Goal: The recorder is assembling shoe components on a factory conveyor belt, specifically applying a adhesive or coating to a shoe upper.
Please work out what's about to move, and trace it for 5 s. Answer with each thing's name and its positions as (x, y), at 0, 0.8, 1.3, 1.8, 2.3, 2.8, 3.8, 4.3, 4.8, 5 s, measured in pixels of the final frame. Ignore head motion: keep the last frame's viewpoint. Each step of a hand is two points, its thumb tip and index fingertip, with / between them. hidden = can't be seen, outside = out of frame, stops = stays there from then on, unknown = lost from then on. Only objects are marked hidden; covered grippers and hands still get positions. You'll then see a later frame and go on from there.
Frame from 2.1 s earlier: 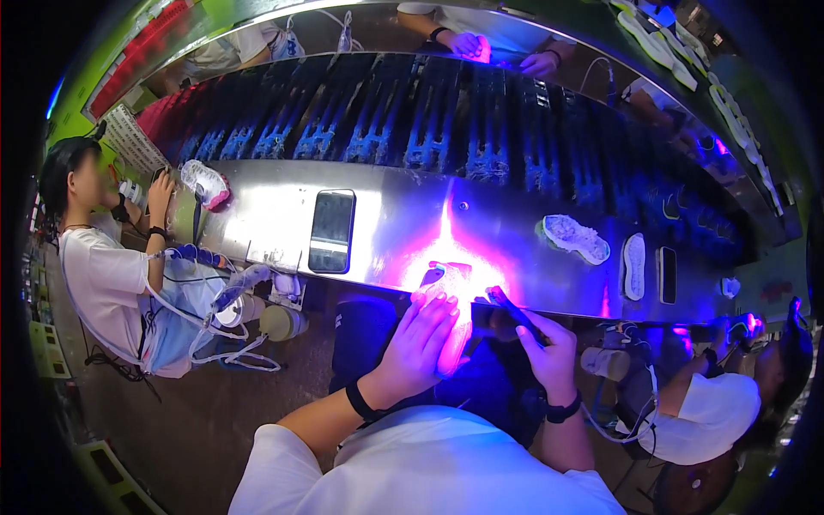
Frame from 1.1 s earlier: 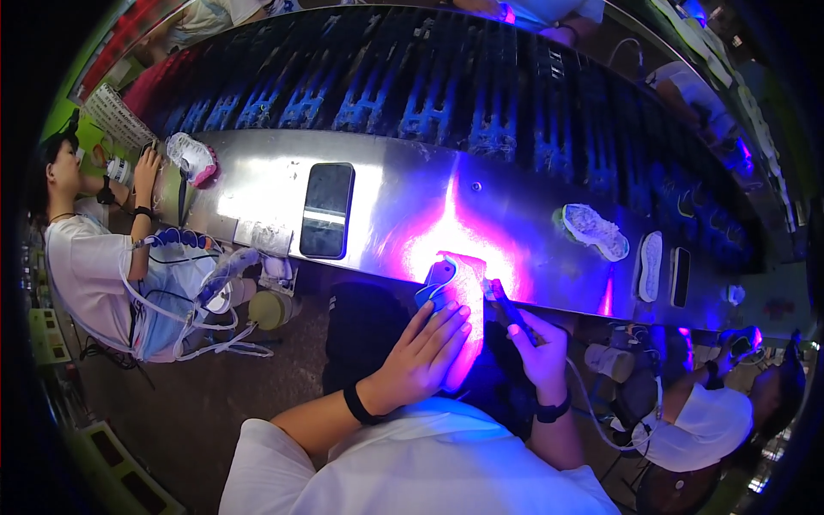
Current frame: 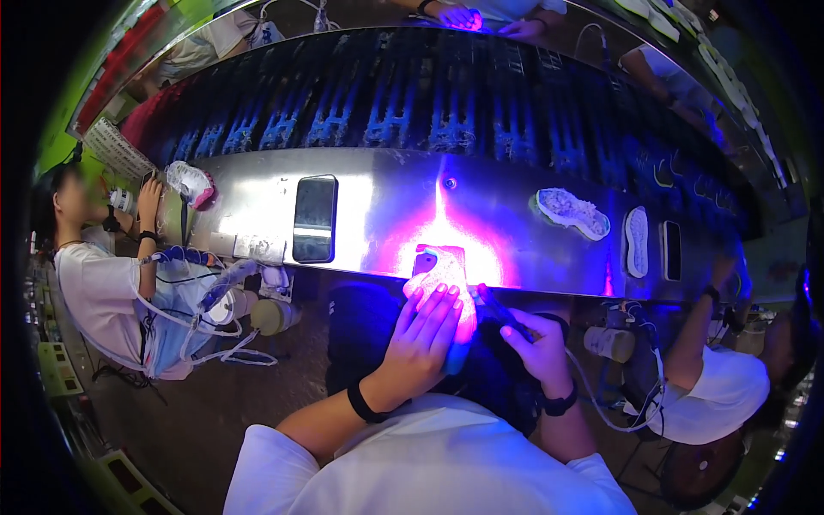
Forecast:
black-handled glue brush: (502, 314) (513, 333) (518, 335) (538, 334) (564, 285) (553, 262) (544, 289) (534, 288) (529, 308) (532, 314)
blue shoe upper with yellow-green collar: (451, 303) (458, 297) (466, 293) (485, 280) (501, 248) (489, 229) (478, 311) (482, 309) (480, 311) (474, 317)
left hand: (454, 343)/(456, 305) (472, 339)/(470, 292) (479, 328)/(476, 280) (503, 311)/(494, 254) (525, 284)/(499, 210) (488, 264)/(484, 186) (469, 353)/(475, 271) (483, 339)/(465, 281) (477, 329)/(474, 296) (474, 335)/(473, 299)
right hand: (502, 332)/(502, 312) (512, 346)/(510, 326) (517, 352)/(512, 335) (534, 354)/(531, 338) (562, 310)/(569, 287) (544, 279)/(554, 257) (542, 309)/(544, 284) (536, 309)/(538, 287) (530, 327)/(532, 305) (532, 331)/(534, 309)

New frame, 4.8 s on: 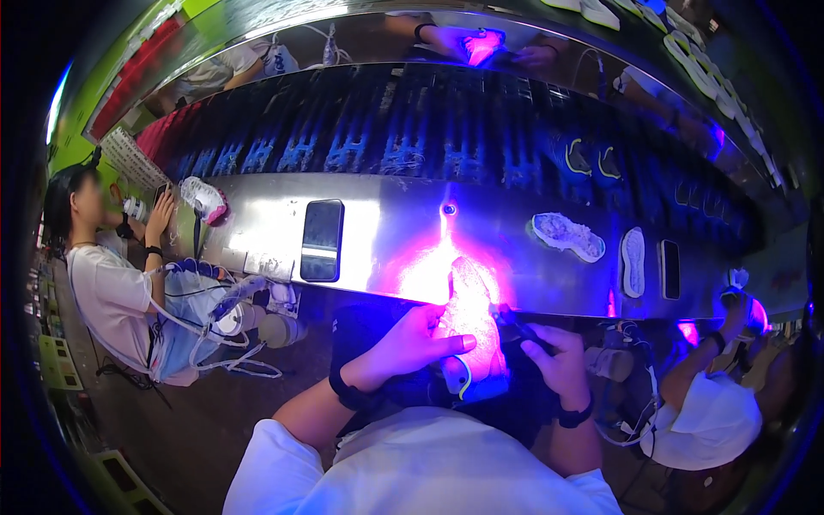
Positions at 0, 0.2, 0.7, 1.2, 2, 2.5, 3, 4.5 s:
black-handled glue brush: (521, 327) (524, 333) (529, 351) (545, 350) (542, 349) (534, 334) (533, 318) (519, 289)
blue shoe upper with yellow-green collar: (472, 330) (467, 334) (460, 319) (471, 310) (458, 313) (457, 325) (469, 324) (459, 301)
left hand: (469, 346)/(468, 316) (465, 351)/(467, 318) (462, 335)/(456, 298) (478, 315)/(464, 283) (456, 314)/(451, 292) (431, 304)/(451, 321) (436, 302)/(466, 316) (448, 320)/(448, 263)
right hand: (523, 345)/(525, 324) (523, 349)/(526, 329) (529, 368)/(530, 348) (547, 367)/(548, 350) (543, 366)/(543, 346) (544, 352)/(545, 325) (545, 336)/(545, 307) (518, 320)/(524, 297)

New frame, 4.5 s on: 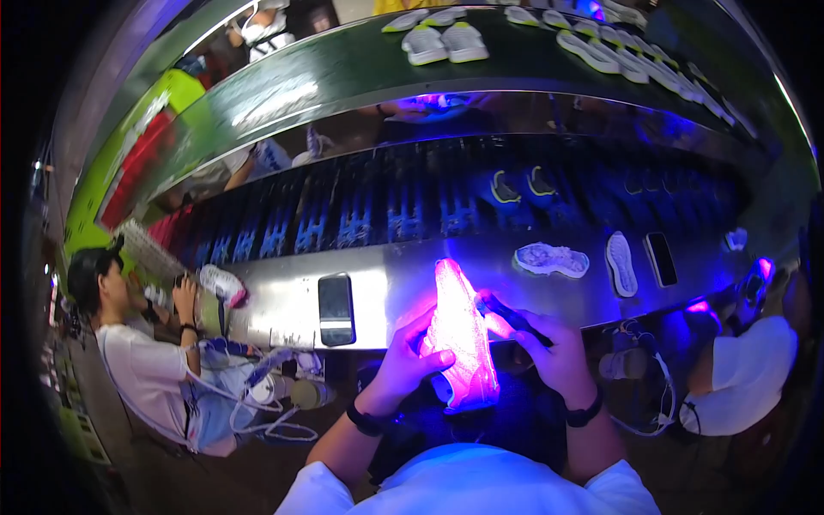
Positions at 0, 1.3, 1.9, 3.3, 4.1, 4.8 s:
black-handled glue brush: (510, 317) (570, 277) (571, 271) (581, 271) stops
blue shoe upper with yellow-green collar: (461, 337) (421, 200) stops
left hand: (451, 353)/(446, 308) (395, 232)/(395, 241) (410, 259)/(412, 271) (421, 260)/(423, 271) (510, 221)/(501, 205) (531, 185)/(516, 150)
right hand: (514, 343)/(516, 322) (567, 299)/(569, 280) (571, 294)/(573, 276) (579, 294)/(582, 274) (579, 303)/(581, 284) (581, 302)/(582, 283)

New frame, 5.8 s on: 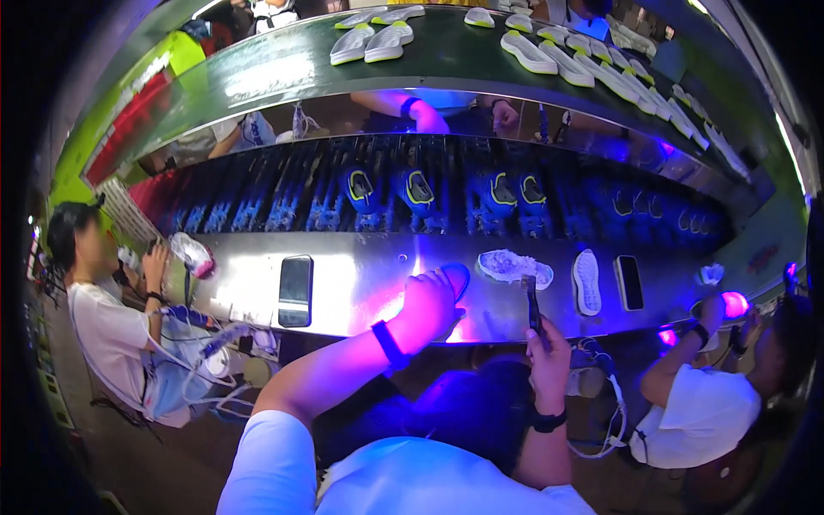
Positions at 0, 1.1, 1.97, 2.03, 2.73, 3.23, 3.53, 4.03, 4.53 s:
black-handled glue brush: (533, 306) (459, 345) (471, 375) (470, 368) (480, 377) (492, 381) (511, 368) (509, 317) (499, 311)
blue shoe upper with yellow-green collar: (445, 286) (406, 357) (413, 356) (413, 357) (425, 350) (438, 339) (450, 328) (446, 297) (424, 308)
left hand: (450, 315)/(442, 282) (410, 388)/(413, 359) (417, 390)/(420, 358) (418, 390)/(421, 357) (437, 381)/(433, 336) (457, 360)/(441, 313) (470, 341)/(450, 298) (462, 323)/(446, 261) (425, 352)/(415, 280)
right hand: (528, 332)/(533, 316) (462, 359)/(464, 346) (474, 390)/(473, 375) (472, 383)/(472, 368) (482, 392)/(479, 376) (493, 399)/(489, 387) (509, 385)/(516, 367) (511, 337)/(516, 315) (496, 331)/(498, 315)

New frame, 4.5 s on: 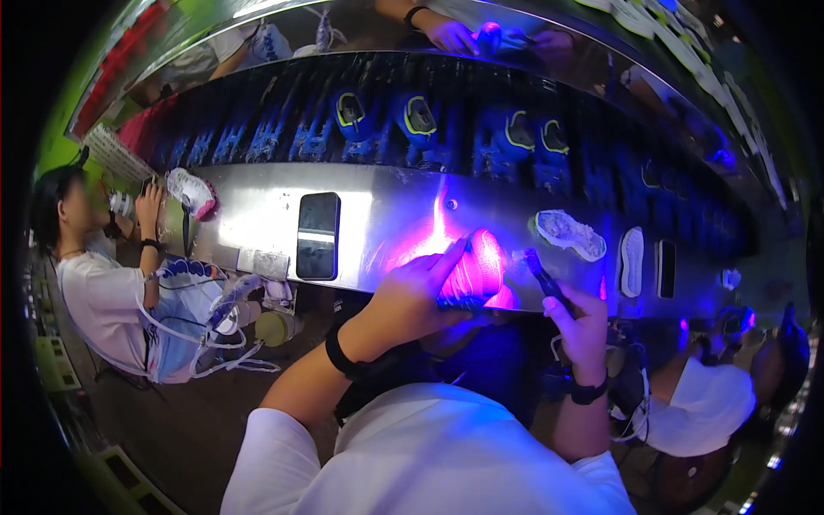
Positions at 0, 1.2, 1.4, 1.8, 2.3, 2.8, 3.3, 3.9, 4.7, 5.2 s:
black-handled glue brush: (545, 279) (539, 311) (539, 331) (552, 335) (576, 337) (572, 303) (566, 317) (554, 320) (590, 282) (597, 294)
blue shoe upper with yellow-green collar: (471, 272) (496, 322) (491, 314) (503, 313) (511, 315) (508, 309) (520, 320) (527, 245) (466, 127) (450, 134)
blue shoe upper with yellow-green collar: (554, 142) (554, 142) (554, 142) (554, 142) (554, 142) (554, 142) (554, 142) (554, 142) (554, 142) (572, 163)
left hand: (463, 316)/(463, 236) (491, 328)/(487, 301) (489, 318)/(479, 291) (503, 314)/(489, 283) (494, 296)/(493, 295) (480, 293)/(513, 307) (487, 301)/(528, 321) (518, 251)/(503, 210) (495, 127)/(478, 111) (525, 200)/(530, 147)
right hand: (540, 302)/(542, 282) (541, 333)/(542, 314) (542, 346)/(541, 325) (558, 354)/(557, 334) (582, 354)/(586, 332) (578, 320)/(579, 297) (562, 332)/(562, 310) (559, 332)/(559, 316) (586, 303)/(589, 284) (589, 313)/(593, 294)

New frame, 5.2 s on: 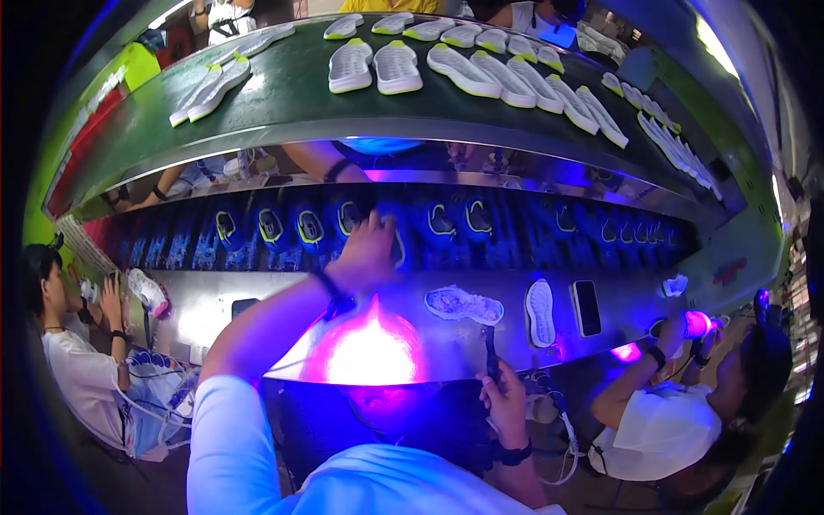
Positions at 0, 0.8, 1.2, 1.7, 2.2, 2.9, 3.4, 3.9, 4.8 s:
black-handled glue brush: (492, 357) (474, 359) (419, 365) (427, 391) (437, 408) (448, 405) (471, 405) (486, 362) (473, 362)
blue shoe upper with yellow-green collar: (390, 242) (369, 372) (354, 397) (360, 397) (369, 397) (398, 393) (419, 376) (419, 346) (425, 393)
left hand: (393, 278)/(389, 225) (386, 379)/(384, 344) (390, 421)/(367, 388) (378, 424)/(381, 399) (386, 424)/(387, 394) (419, 411)/(405, 372) (437, 389)/(419, 347) (442, 368)/(422, 319) (427, 425)/(413, 362)
right hand: (483, 378)/(489, 357) (473, 380)/(475, 365) (428, 380)/(429, 367) (431, 403)/(431, 389) (441, 419)/(437, 405) (452, 419)/(446, 404) (468, 421)/(464, 408) (488, 376)/(490, 359) (475, 377)/(472, 360)

